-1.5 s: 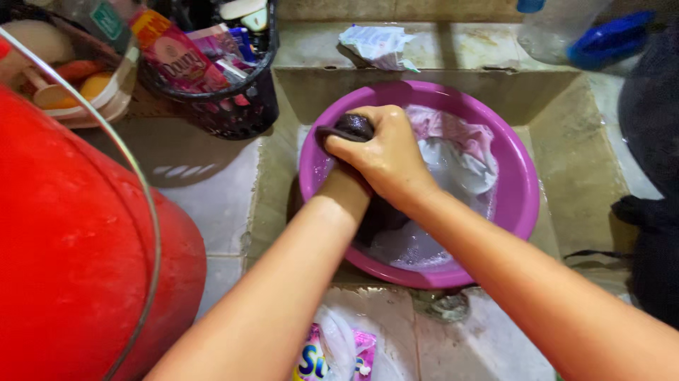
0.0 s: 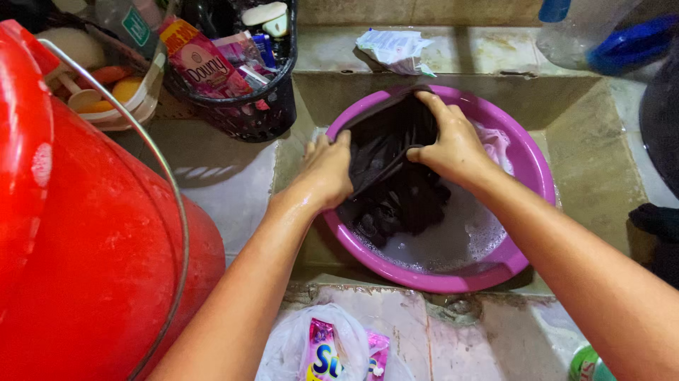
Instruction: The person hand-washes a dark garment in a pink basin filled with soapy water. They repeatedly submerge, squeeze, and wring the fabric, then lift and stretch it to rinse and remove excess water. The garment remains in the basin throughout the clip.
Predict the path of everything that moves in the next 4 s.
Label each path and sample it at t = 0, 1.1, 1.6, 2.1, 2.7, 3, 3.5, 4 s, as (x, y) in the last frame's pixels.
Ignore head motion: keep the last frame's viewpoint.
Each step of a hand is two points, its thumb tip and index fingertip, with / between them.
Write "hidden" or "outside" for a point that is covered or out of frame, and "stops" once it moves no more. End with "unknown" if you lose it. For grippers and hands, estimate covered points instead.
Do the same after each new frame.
dark garment: (395, 169) (397, 196) (379, 184) (373, 206) (349, 182) (359, 190) (384, 180) (384, 180)
pink plastic basin: (436, 188) (436, 188) (436, 188) (433, 181) (406, 186) (406, 190) (406, 181) (406, 181)
left hand: (336, 183)/(342, 133) (374, 198)/(362, 181) (373, 226)/(356, 200) (339, 207)/(333, 184) (308, 173)/(310, 168) (311, 179)/(313, 171) (360, 152)/(367, 133) (368, 179)/(379, 151)
right hand: (412, 156)/(421, 96) (408, 187)/(403, 153) (400, 198)/(390, 162) (385, 200)/(354, 172) (369, 181)/(341, 141) (402, 195)/(377, 149) (414, 181)/(411, 121) (395, 185)/(399, 163)

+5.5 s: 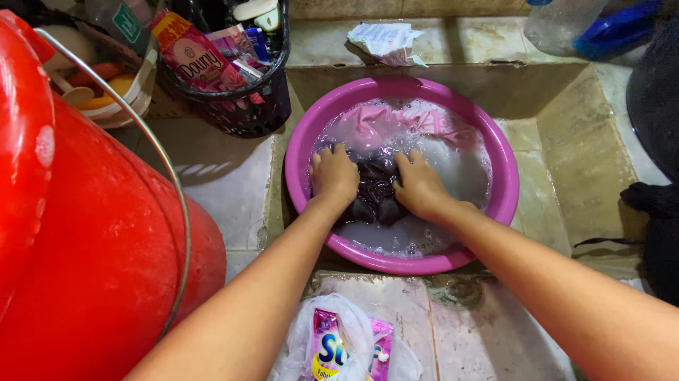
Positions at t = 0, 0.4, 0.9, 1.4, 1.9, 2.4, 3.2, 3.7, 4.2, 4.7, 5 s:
dark garment: (375, 187) (364, 184) (390, 200) (373, 186) (375, 190) (384, 198) (382, 186) (378, 216) (374, 185) (364, 165) (355, 162)
left hand: (350, 164)/(340, 149) (345, 133)/(338, 130) (387, 118)/(401, 131) (346, 147)/(331, 154) (342, 146)/(329, 159) (375, 124)/(384, 130) (332, 118)/(362, 135) (356, 156)/(352, 141) (387, 139)/(369, 163) (354, 121)/(362, 120) (309, 87)/(319, 104)
right hand: (397, 185)/(398, 162) (407, 184)/(414, 160) (355, 122)/(364, 117) (382, 140)/(397, 145) (375, 145)/(386, 149) (372, 107)/(373, 121) (391, 166)/(406, 154) (334, 134)/(348, 146) (386, 109)/(377, 140) (380, 176)/(378, 141) (383, 166)/(382, 149)

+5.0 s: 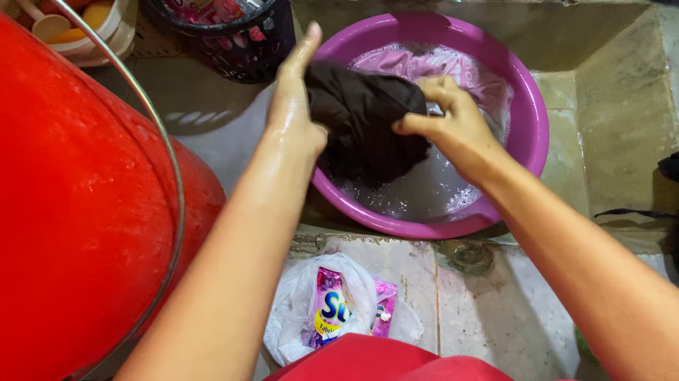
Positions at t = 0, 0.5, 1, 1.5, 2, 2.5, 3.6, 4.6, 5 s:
dark garment: (366, 122) (384, 155) (372, 139) (368, 144) (377, 134) (381, 131) (374, 130) (385, 159) (378, 172)
left hand: (318, 30)/(328, 53) (351, 61)/(372, 64) (365, 72)/(372, 86) (362, 93)/(354, 78) (341, 68)/(330, 41) (343, 83)/(339, 72) (323, 50)/(333, 53) (365, 102)/(354, 100) (351, 52)/(382, 59)
right hand: (397, 126)/(398, 107) (351, 58)/(366, 62) (394, 64)/(410, 78) (401, 129)/(382, 85) (400, 123)/(411, 113) (431, 78)/(440, 72) (405, 94)/(414, 85) (392, 114)/(416, 103) (319, 55)/(336, 59)

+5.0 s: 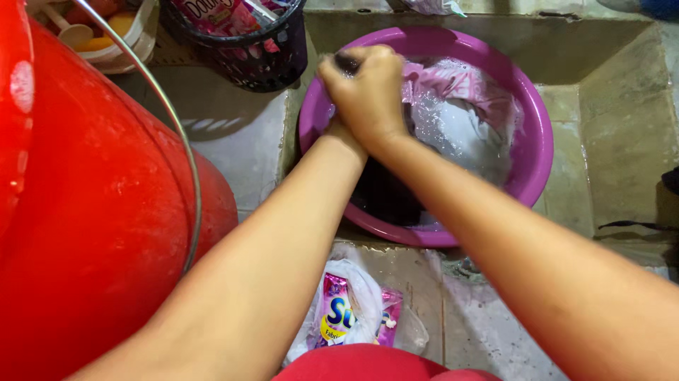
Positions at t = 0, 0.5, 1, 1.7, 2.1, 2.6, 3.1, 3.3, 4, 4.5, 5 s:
dark garment: (384, 182) (384, 150) (372, 135) (394, 129) (382, 115) (384, 116) (388, 107) (395, 119) (388, 153) (395, 126) (388, 139)
left hand: (357, 66)/(388, 73) (406, 109)/(407, 111) (345, 76)/(377, 82) (349, 85)/(354, 93) (373, 160)/(347, 136) (368, 74)/(371, 80) (348, 66)/(391, 61) (379, 70)/(400, 77) (379, 79)/(392, 58) (353, 87)/(342, 87) (326, 99)/(352, 90)
right hand: (327, 70)/(343, 73) (401, 63)/(403, 50) (359, 107)/(367, 83) (417, 105)/(448, 83) (394, 195)/(394, 135) (397, 166)/(424, 120) (326, 83)/(342, 79) (385, 65)/(395, 61) (400, 101)/(406, 111) (447, 94)/(452, 57) (448, 151)/(436, 95)

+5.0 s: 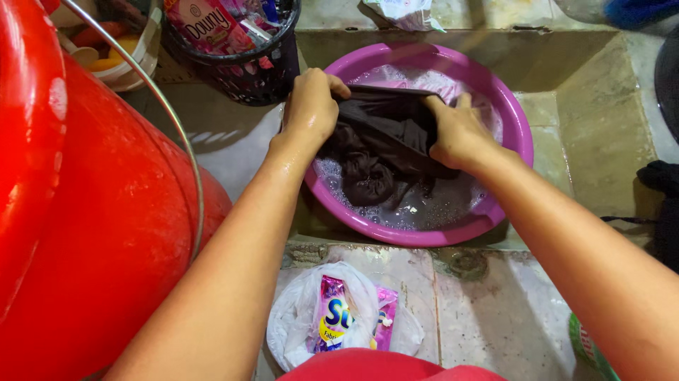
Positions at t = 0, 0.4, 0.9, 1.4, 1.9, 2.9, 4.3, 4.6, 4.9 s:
dark garment: (382, 140) (385, 140) (377, 133) (382, 132) (410, 125) (396, 133) (386, 132) (381, 122) (388, 148)
left hand: (322, 102)/(346, 93) (330, 93)/(332, 91) (370, 163)/(358, 133) (328, 121)/(330, 93) (348, 137)/(357, 84) (373, 68)/(382, 84) (345, 69)/(360, 72) (367, 113)/(355, 119) (372, 113)/(361, 122)
right hand: (439, 151)/(426, 98) (415, 134)/(406, 81) (394, 171)/(388, 124) (435, 131)/(417, 88) (470, 126)/(463, 78) (403, 65)/(414, 77) (397, 57)/(422, 67) (391, 115)/(409, 111) (400, 108)/(413, 105)

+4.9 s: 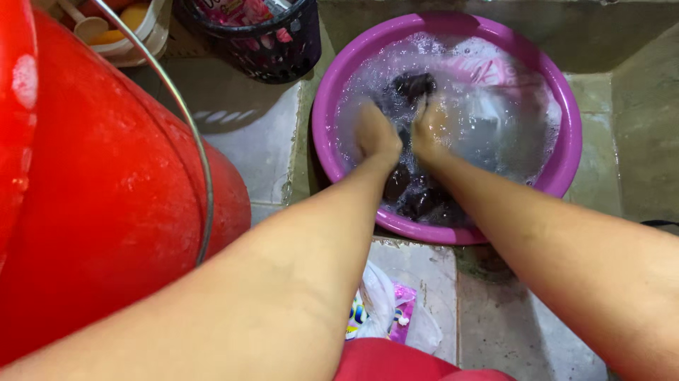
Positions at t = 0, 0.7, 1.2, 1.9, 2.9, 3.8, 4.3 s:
dark garment: (406, 138) (414, 158) (412, 139) (408, 135) (420, 141) (399, 105) (390, 113)
left hand: (391, 99)/(378, 109) (404, 59)/(427, 80) (418, 79)/(411, 103) (386, 60)/(415, 70) (394, 134)/(402, 106) (391, 43)/(407, 49) (362, 60)/(348, 63)
right hand: (421, 94)/(435, 91) (406, 47)/(425, 50) (415, 35)/(407, 57) (348, 83)/(363, 93) (417, 76)/(414, 91) (358, 39)/(379, 55) (441, 28)/(474, 53)

